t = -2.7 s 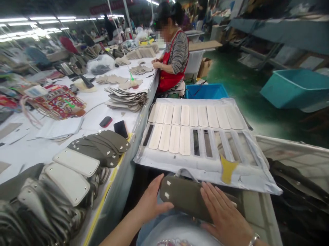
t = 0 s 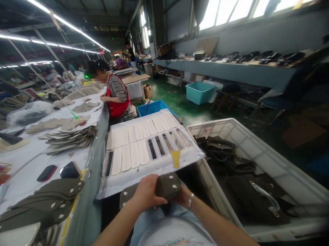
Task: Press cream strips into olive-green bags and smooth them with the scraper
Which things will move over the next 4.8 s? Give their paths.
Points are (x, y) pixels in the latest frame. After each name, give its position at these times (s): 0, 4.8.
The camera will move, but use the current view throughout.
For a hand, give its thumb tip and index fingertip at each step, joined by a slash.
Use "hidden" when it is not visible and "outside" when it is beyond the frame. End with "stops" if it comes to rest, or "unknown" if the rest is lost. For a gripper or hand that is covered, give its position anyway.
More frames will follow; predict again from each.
olive-green bag with metal studs: (154, 191) (95, 193)
left hand: (165, 202)/(161, 178) (50, 193)/(57, 171)

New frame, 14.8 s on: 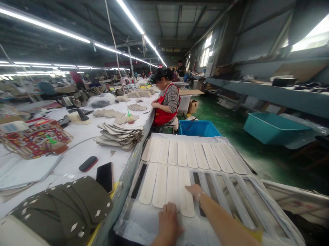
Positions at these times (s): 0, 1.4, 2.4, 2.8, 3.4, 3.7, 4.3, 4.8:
cream strip: (186, 191) hidden outside outside outside outside outside outside

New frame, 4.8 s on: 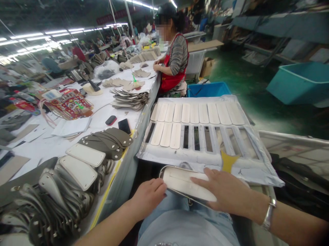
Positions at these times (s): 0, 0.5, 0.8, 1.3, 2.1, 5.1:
olive-green bag with open base: (193, 195) (193, 194) (200, 193) (202, 197) (202, 194) (207, 200)
cream strip: (193, 184) (193, 185) (202, 184) (207, 194) (201, 186) (205, 186)
left hand: (164, 194)/(164, 191) (166, 193)/(163, 196) (194, 196)/(195, 194) (210, 207)/(233, 206) (216, 203)/(225, 193) (168, 174)/(162, 172)
right hand: (209, 200)/(192, 179) (205, 199)/(191, 180) (206, 207)/(196, 181) (239, 206)/(229, 195) (248, 192)/(232, 182) unknown

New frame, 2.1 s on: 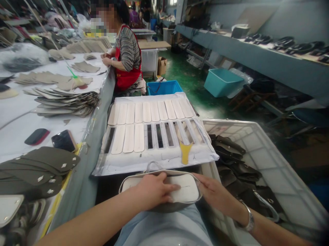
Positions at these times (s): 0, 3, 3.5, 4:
left hand: (173, 201)/(180, 187) (124, 190)/(118, 188) (123, 192)/(120, 203) (121, 192)/(117, 204)

